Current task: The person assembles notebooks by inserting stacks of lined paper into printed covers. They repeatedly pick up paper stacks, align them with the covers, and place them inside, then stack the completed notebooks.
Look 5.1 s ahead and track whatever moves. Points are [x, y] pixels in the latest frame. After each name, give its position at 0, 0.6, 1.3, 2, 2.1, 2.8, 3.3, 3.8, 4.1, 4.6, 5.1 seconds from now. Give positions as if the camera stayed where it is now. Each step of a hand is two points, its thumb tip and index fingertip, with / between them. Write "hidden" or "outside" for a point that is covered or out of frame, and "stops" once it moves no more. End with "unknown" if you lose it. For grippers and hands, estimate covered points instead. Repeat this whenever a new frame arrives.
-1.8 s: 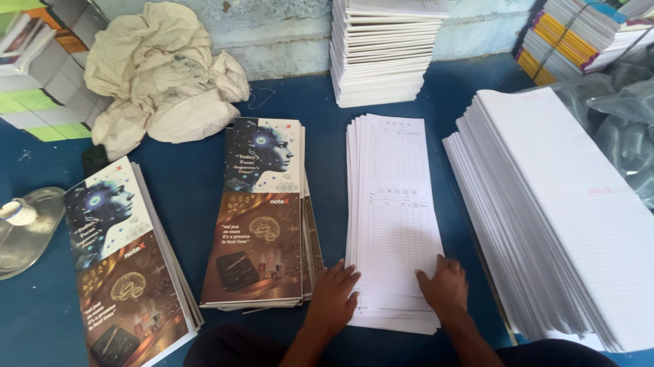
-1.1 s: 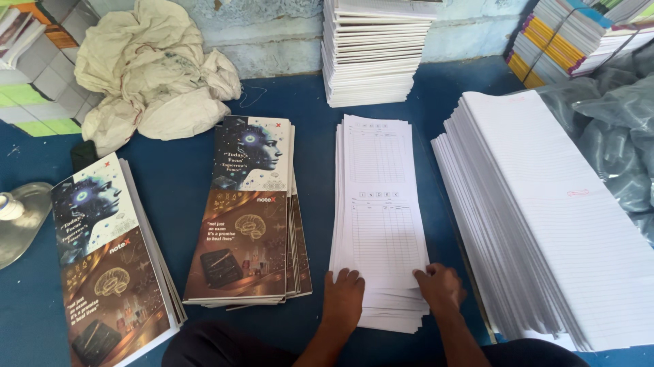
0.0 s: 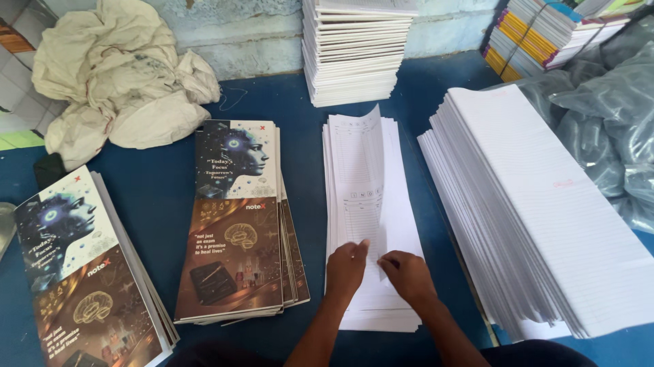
folded white index sheet: [372, 209] [371, 206] [341, 213] [344, 220] [342, 220] [353, 224] stops
folded bundle of lined paper: [547, 192] [547, 192] [547, 192] [547, 192] [547, 192] [547, 192] [553, 189] [554, 190] [546, 193] [523, 199] [517, 201]
left hand: [367, 243]/[362, 258] [334, 242]/[331, 243] [265, 269]/[261, 274] [263, 280]/[252, 271] [259, 278]/[251, 267] [372, 270]/[373, 262] [453, 274]/[448, 267] [490, 285]/[483, 276] [534, 287]/[500, 267] [527, 282]/[517, 270] [521, 284]/[517, 271]
right hand: [381, 263]/[383, 261] [370, 265]/[375, 253] [380, 289]/[381, 270] [383, 282]/[385, 271] [388, 271]/[389, 257] [514, 222]/[526, 204] [528, 232]/[541, 215] [525, 228]/[538, 215] [504, 221]/[519, 215] [483, 217]/[499, 211] [529, 226]/[565, 218]

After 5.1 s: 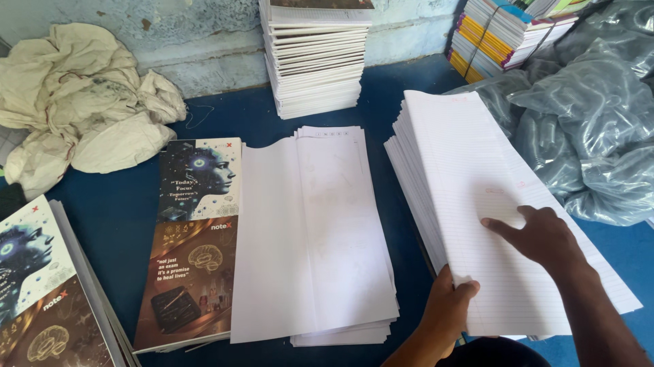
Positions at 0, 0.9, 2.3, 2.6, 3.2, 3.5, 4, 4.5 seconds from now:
folded white index sheet: [309, 234] [309, 234] [279, 233] [276, 230] [281, 219] [305, 212] [333, 232] [332, 232]
folded bundle of lined paper: [475, 202] [456, 204] [361, 218] [355, 221] [343, 224] [356, 228] [375, 224] [375, 222]
left hand: [476, 286]/[475, 272] [408, 272]/[408, 255] [240, 284]/[224, 266] [247, 280]/[240, 263] [267, 282]/[270, 259] [304, 288]/[303, 263] [298, 256]/[297, 249] [307, 250]/[295, 245]
right hand: [486, 227]/[523, 216] [485, 208]/[489, 199] [383, 225]/[383, 217] [376, 227]/[377, 218] [359, 231]/[362, 222] [363, 237]/[366, 224] [366, 242]/[369, 234] [364, 240]/[366, 230]

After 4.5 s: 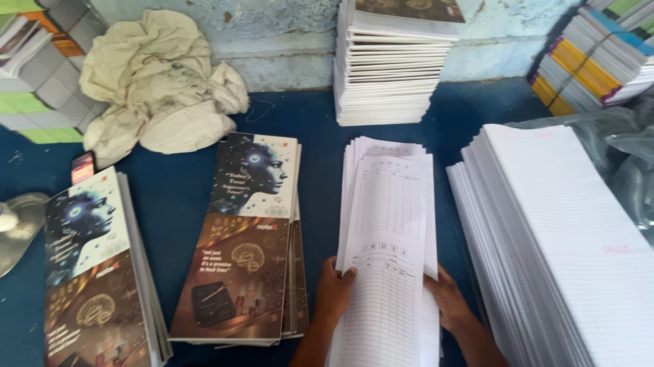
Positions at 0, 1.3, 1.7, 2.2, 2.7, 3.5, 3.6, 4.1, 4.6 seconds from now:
left hand: [353, 271]/[339, 261] [339, 257]/[348, 256] [340, 256]/[350, 255] [339, 258]/[349, 257] [341, 261]/[353, 260] [344, 249]/[354, 249] [346, 249]/[356, 249] [346, 248]/[358, 249] [352, 247]/[362, 248]
right hand: [415, 271]/[417, 259] [418, 269]/[417, 255] [418, 268]/[417, 255] [417, 269]/[416, 256] [418, 271]/[415, 257] [421, 278]/[418, 263] [422, 278]/[418, 264] [422, 278]/[418, 263] [427, 281]/[424, 264]

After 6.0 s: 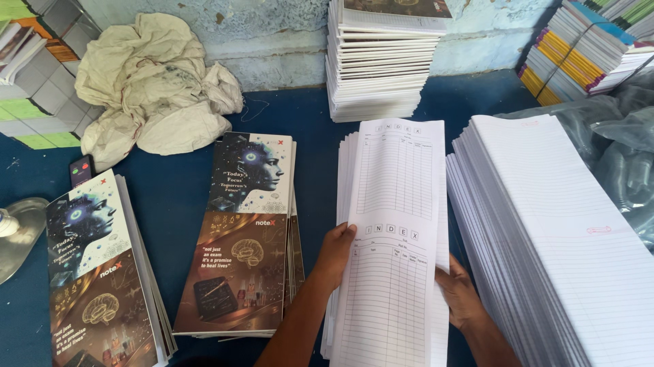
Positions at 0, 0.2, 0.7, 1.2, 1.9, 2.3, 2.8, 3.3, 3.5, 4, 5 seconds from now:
folded white index sheet: [392, 236] [392, 237] [394, 236] [394, 238] [400, 240] [402, 243] [402, 241] [399, 245] [397, 250] [390, 255] [393, 243]
left hand: [354, 226]/[364, 228] [354, 226]/[364, 229] [357, 227]/[366, 230] [360, 227]/[367, 229] [374, 235]/[371, 226] [376, 235]/[374, 227] [378, 233]/[376, 222] [376, 234]/[373, 225] [374, 237]/[370, 230] [366, 245]/[362, 241] [367, 247]/[365, 243]
right hand: [427, 266]/[423, 251] [427, 265]/[423, 252] [427, 262]/[424, 249] [427, 263]/[424, 248] [445, 252]/[425, 252] [450, 253]/[425, 256] [429, 255]/[425, 253] [425, 256]/[435, 252] [420, 259]/[420, 259] [410, 266]/[413, 259] [413, 260]/[416, 252]

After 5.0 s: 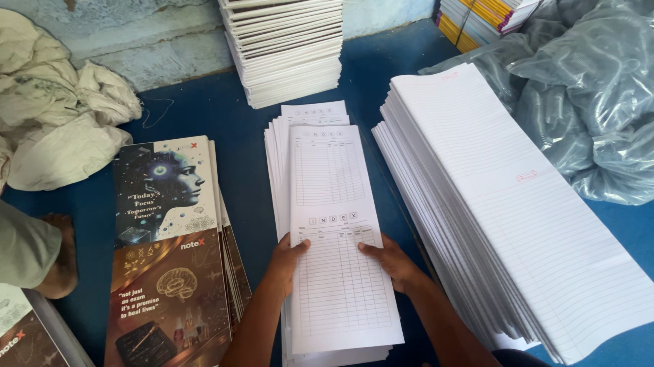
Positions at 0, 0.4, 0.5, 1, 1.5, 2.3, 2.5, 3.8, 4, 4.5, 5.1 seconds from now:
folded white index sheet: [336, 230] [338, 231] [339, 230] [338, 231] [338, 230] [352, 218] [349, 213] [470, 178] [487, 180] [485, 197] [483, 196]
left hand: [310, 241]/[310, 236] [312, 244]/[312, 239] [313, 244]/[312, 239] [313, 244]/[312, 240] [314, 244]/[312, 240] [311, 244]/[315, 243] [311, 244]/[317, 244] [414, 230]/[397, 205] [440, 239]/[408, 207] [455, 251]/[419, 217] [451, 251]/[418, 216]
right hand: [357, 245]/[361, 235] [359, 247]/[364, 235] [359, 247]/[364, 235] [361, 247]/[365, 236] [360, 247]/[364, 235] [374, 236]/[375, 224] [372, 235]/[372, 225] [506, 206]/[504, 182] [524, 208]/[518, 189] [520, 220]/[514, 206] [518, 221]/[516, 208]

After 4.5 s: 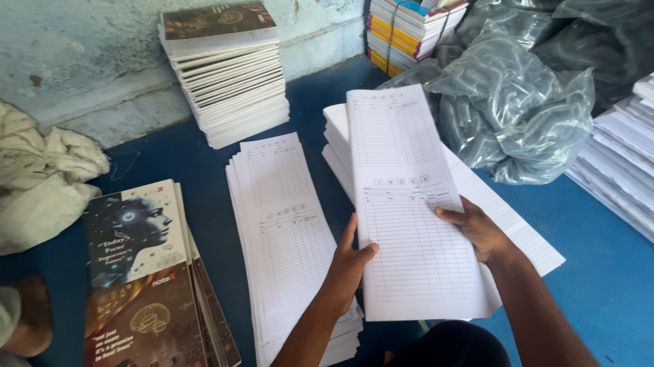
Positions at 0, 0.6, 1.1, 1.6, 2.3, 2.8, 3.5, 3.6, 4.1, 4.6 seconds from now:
left hand: [381, 244]/[355, 222] [378, 245]/[354, 222] [379, 244]/[354, 222] [380, 245]/[354, 221] [379, 244]/[355, 219] [364, 219]/[373, 222] [368, 218]/[364, 210] [368, 215]/[356, 199] [372, 213]/[352, 185] [371, 196]/[364, 189]

